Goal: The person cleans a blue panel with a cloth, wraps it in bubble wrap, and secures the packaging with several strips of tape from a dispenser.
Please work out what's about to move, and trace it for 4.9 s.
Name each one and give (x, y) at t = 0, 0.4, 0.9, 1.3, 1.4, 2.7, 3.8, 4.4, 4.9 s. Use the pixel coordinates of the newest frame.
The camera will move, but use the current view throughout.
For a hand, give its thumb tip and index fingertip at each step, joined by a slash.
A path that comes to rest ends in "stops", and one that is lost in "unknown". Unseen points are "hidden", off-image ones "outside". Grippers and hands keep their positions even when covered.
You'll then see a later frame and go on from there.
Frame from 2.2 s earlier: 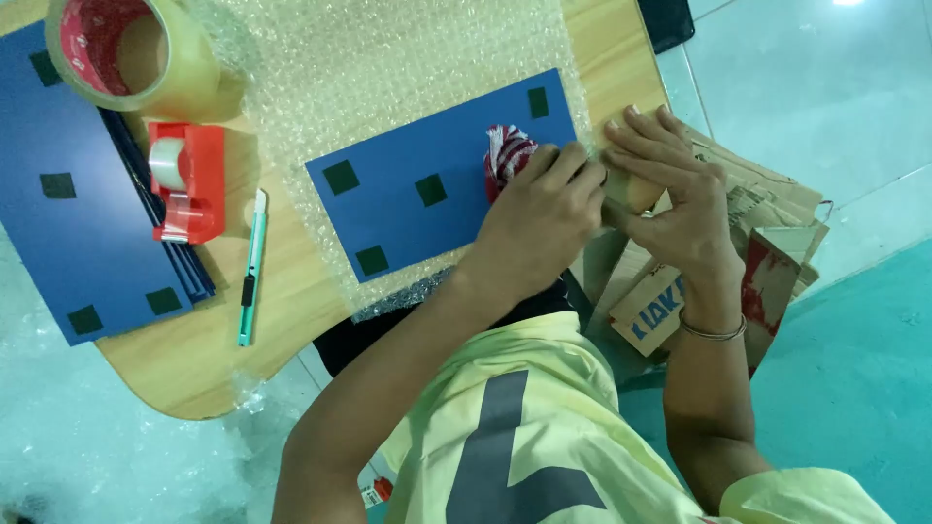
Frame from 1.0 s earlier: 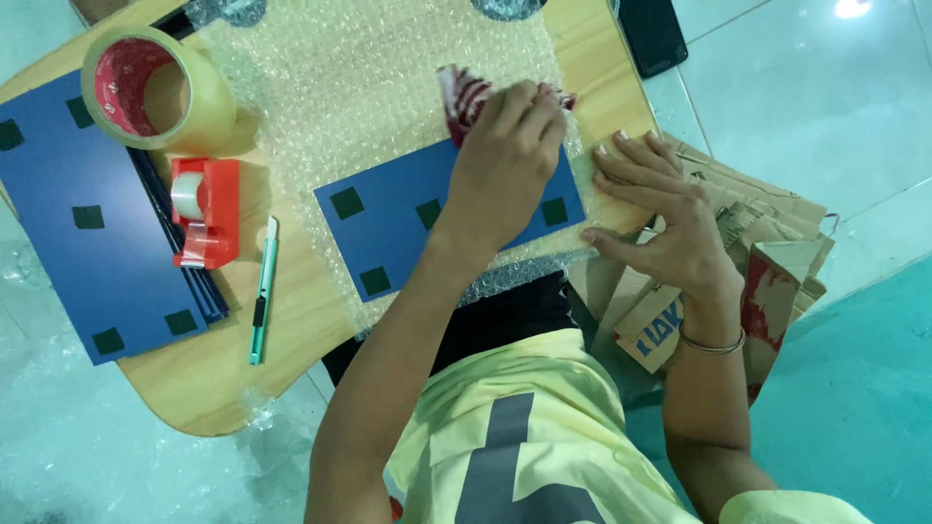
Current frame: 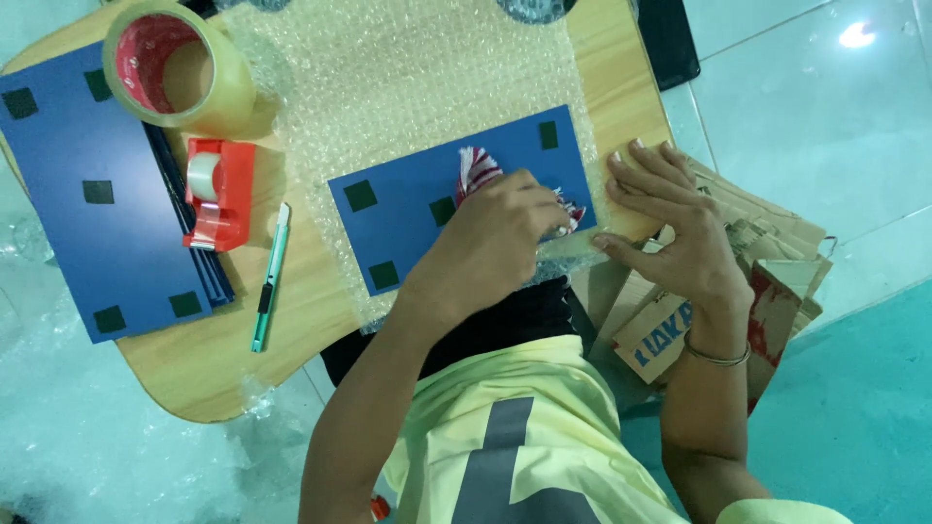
red and white checkered cloth: (498, 183) (509, 165) (506, 167) (458, 195) (448, 197) (387, 241) (332, 267) (180, 388) (189, 371)
left hand: (524, 227)/(569, 221) (575, 194)/(573, 179) (572, 188)/(571, 185) (511, 217)/(519, 204) (497, 226)/(512, 205) (428, 271)/(441, 247) (388, 275)/(400, 253) (191, 380)/(173, 373) (217, 352)/(205, 344)
right hand: (594, 243)/(605, 183) (590, 237)/(601, 181) (589, 240)/(599, 185) (588, 226)/(603, 183) (587, 226)/(606, 183) (592, 225)/(603, 187) (591, 226)/(602, 189) (620, 226)/(638, 203) (550, 276)/(569, 249)

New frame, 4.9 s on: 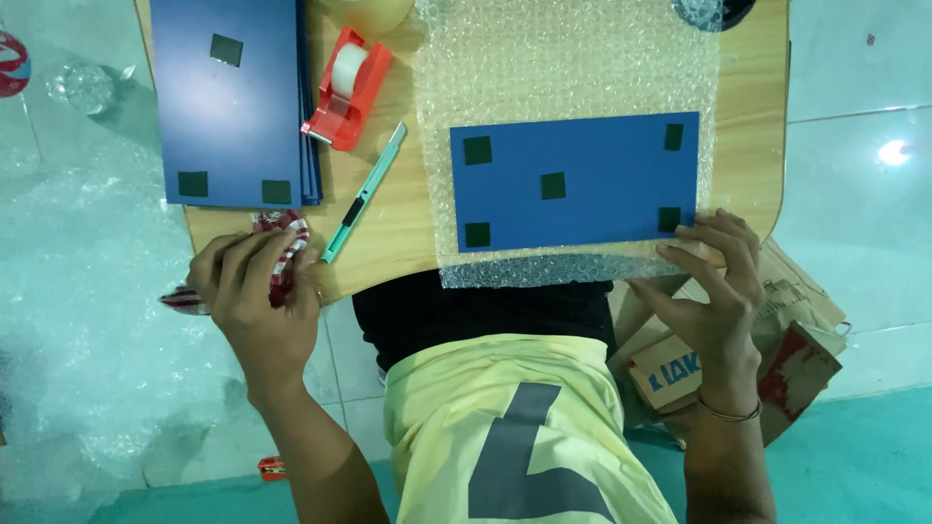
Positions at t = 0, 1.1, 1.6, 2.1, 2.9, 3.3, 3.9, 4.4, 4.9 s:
red tape dispenser: (348, 89) (348, 89) (348, 89) (348, 89) (348, 89) (348, 89) (348, 89) (366, 94) (385, 95)
left hand: (300, 245)/(293, 233) (516, 268)/(495, 241) (505, 240)/(491, 237) (500, 230)/(488, 220) (503, 236)/(503, 229) (540, 263)/(547, 254) (362, 192)/(370, 168) (296, 64)/(371, 40) (320, 73)/(382, 44)
right hand: (630, 271)/(665, 249) (644, 237)/(666, 228) (671, 225)/(695, 197) (689, 223)/(723, 217) (527, 279)/(555, 226) (526, 276)/(549, 228) (508, 284)/(537, 226) stops

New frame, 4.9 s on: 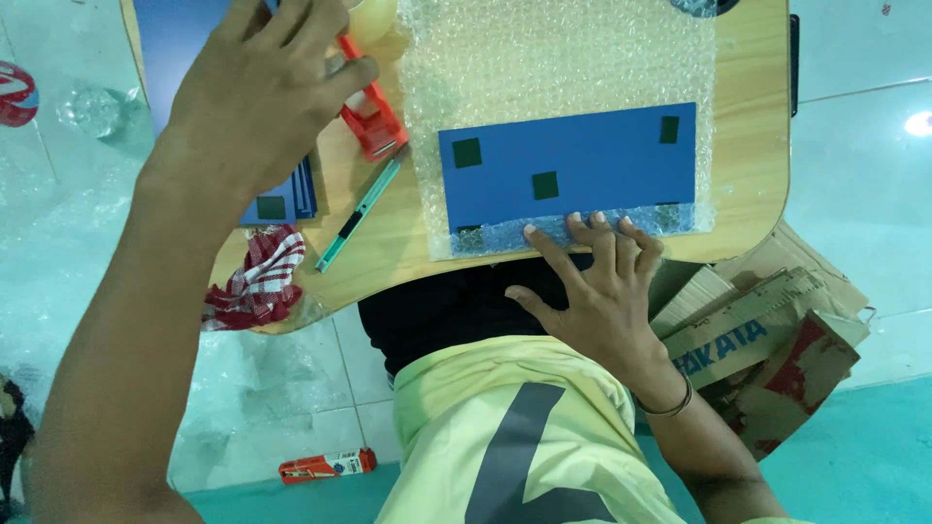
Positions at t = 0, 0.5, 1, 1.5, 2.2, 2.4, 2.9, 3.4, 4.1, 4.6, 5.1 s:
red tape dispenser: (367, 105) (542, 189) (541, 211) (542, 216) (549, 221) (551, 223) (554, 231) (555, 225) (556, 223) stops
left hand: (299, 88)/(358, 54) (535, 234)/(515, 167) (542, 243)/(526, 184) (541, 240)/(528, 183) (548, 250)/(536, 193) (545, 250)/(537, 196) (545, 252)/(540, 201) (536, 243)/(539, 199) (542, 238)/(542, 196) (540, 234)/(539, 189) (545, 243)/(535, 191)
right hand: (503, 288)/(532, 231) (503, 287)/(538, 232) (550, 281)/(568, 237) (567, 229)/(573, 176) (552, 236)/(581, 225) (549, 253)/(586, 235) (552, 260)/(592, 253) (615, 267)/(594, 241) (608, 241)/(602, 222) (610, 232)/(615, 223) (632, 234)/(639, 244)

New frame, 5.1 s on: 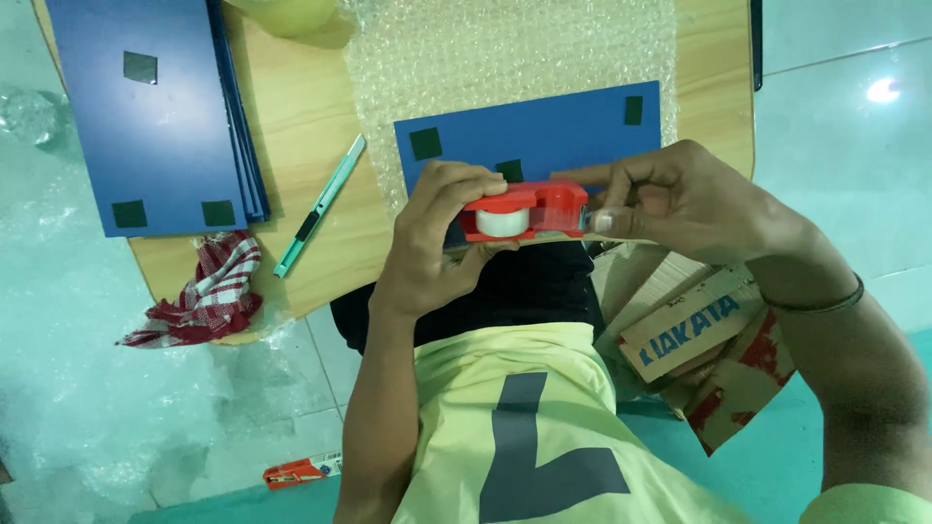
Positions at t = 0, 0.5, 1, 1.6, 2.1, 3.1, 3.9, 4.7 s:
red tape dispenser: (524, 211) (527, 214) (526, 214) (525, 216) (523, 218) (436, 152) (307, 127) (307, 127)
left hand: (513, 238)/(500, 184) (520, 244)/(503, 188) (521, 244)/(502, 190) (519, 243)/(504, 191) (521, 246)/(500, 193) (428, 200)/(397, 139) (443, 178)/(376, 131) (476, 212)/(465, 205)
right hand: (600, 224)/(609, 234) (602, 223)/(601, 225) (596, 223)/(597, 222) (589, 221)/(594, 223) (589, 221)/(593, 223) (558, 233)/(568, 198) (559, 234)/(564, 190) (544, 239)/(564, 160)

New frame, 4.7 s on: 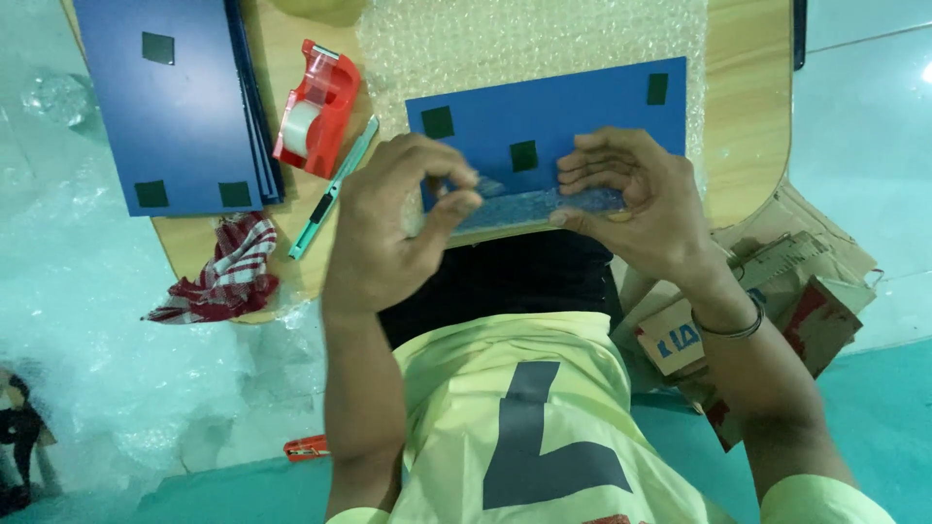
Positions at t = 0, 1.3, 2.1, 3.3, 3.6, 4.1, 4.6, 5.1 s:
left hand: (483, 195)/(473, 188) (466, 180)/(440, 163) (467, 161)/(438, 159) (480, 185)/(442, 165) (480, 183)/(442, 163) (451, 172)/(430, 188) (335, 187)/(295, 160) (353, 203)/(324, 187)
right hand: (556, 224)/(579, 142) (529, 200)/(558, 153) (527, 200)/(558, 148) (529, 200)/(561, 145) (527, 199)/(561, 144) (526, 200)/(559, 144) (607, 175)/(616, 158) (429, 267)/(460, 164)

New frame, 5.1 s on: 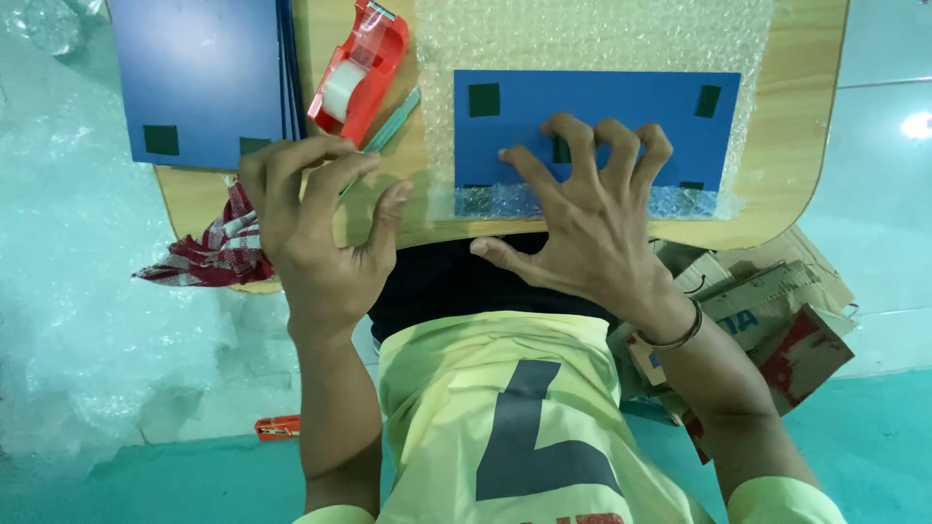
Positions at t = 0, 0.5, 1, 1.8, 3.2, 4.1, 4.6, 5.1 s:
red tape dispenser: (358, 73) (358, 73) (358, 73) (369, 76) (563, 135) (567, 148) (573, 148) (574, 155)
blue panel with five dark pads: (593, 144) (592, 144) (596, 132) (595, 152) (618, 145) stops
clear bubble wrap sheet: (594, 49) (595, 51) (604, 46) (592, 60) (627, 29) stops
teal utility knife: (383, 134) (383, 134) (383, 134) (404, 132) (410, 170) stops
left hand: (403, 179)/(375, 157) (396, 167)/(338, 123) (369, 161)/(322, 131) (388, 127)/(321, 77) (549, 165)/(556, 99) (548, 171)/(557, 112) (546, 175)/(554, 112) (542, 183)/(552, 116)
right hand: (468, 255)/(510, 153) (475, 225)/(505, 158) (495, 146)/(524, 113) (525, 151)/(522, 135) (597, 169)/(617, 119) (617, 168)/(627, 166) (659, 152)/(666, 164) (650, 154)/(657, 173)

